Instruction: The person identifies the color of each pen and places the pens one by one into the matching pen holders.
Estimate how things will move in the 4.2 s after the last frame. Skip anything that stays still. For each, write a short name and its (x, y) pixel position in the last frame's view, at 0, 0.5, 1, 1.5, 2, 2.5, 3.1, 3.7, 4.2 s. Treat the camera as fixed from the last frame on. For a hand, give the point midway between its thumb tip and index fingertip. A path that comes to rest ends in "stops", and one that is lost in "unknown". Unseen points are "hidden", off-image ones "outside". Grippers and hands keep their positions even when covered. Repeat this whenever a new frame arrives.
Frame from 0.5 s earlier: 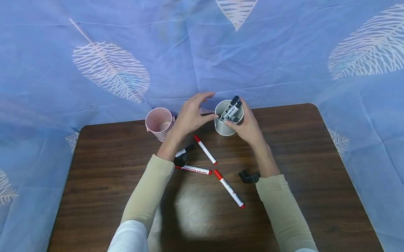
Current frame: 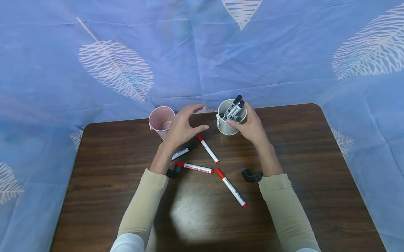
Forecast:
black-capped marker: (182, 152) (182, 152) (182, 152) (182, 152) (182, 152) (182, 152) (174, 154) (173, 152) (168, 149)
left hand: (211, 116) (205, 127) (191, 144) (181, 152) (177, 157) (174, 158) (174, 158) (173, 154) (172, 151)

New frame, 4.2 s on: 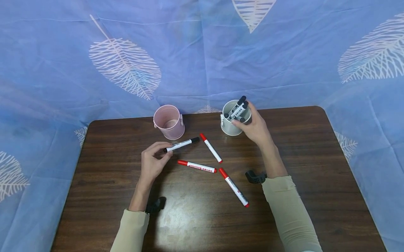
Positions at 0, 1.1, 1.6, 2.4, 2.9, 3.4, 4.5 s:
black-capped marker: (182, 144) (190, 133) (194, 119) (212, 107) (216, 109) (225, 109) (231, 106)
left hand: (176, 149) (181, 135) (186, 121) (209, 106) (212, 105) (227, 100) (214, 104)

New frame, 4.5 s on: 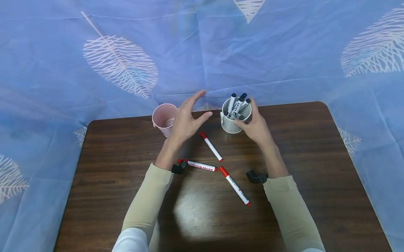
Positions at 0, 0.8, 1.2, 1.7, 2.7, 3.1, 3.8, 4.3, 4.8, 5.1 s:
red-capped marker: (235, 186) (235, 186) (235, 186) (235, 186) (235, 186) (235, 186) (235, 186) (237, 178) (237, 169) (230, 160)
left hand: (213, 102) (182, 104) (173, 107) (170, 111) stops
right hand: (247, 108) (251, 116) (252, 119) (251, 127) (246, 145) (243, 156) (237, 178) (241, 179) (241, 170) (234, 161)

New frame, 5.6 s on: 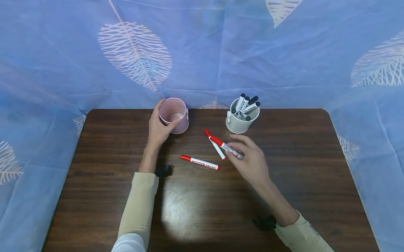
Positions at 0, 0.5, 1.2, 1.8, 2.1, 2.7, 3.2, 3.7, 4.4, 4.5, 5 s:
red-capped marker: (227, 148) (204, 127) (185, 97) (181, 96) (180, 104) (170, 110) stops
right hand: (231, 149) (210, 128) (191, 98) (187, 98) (188, 102) (193, 103) (201, 114) (205, 121) (211, 132) (212, 134) (215, 140)

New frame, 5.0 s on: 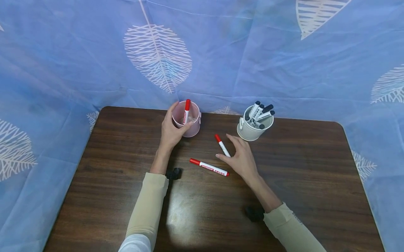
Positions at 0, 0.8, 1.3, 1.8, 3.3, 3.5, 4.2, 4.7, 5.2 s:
red-capped marker: (224, 149) (224, 149) (224, 149) (228, 153) (229, 139) (229, 137) (226, 124) (216, 121) (205, 117)
right hand: (226, 145) (230, 153) (232, 158) (236, 157) (239, 141) (239, 139) (236, 126) (228, 122) (216, 117)

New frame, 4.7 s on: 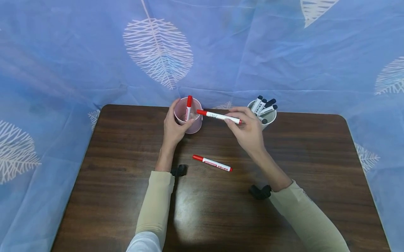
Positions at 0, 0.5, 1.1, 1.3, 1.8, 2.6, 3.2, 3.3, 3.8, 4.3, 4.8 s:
red-capped marker: (220, 116) (208, 112) (202, 111) (197, 112) (192, 115) (188, 118) stops
right hand: (230, 118) (218, 113) (211, 112) (207, 111) (207, 110) (218, 120) (222, 132) (221, 134) (222, 139) (223, 147) (224, 153)

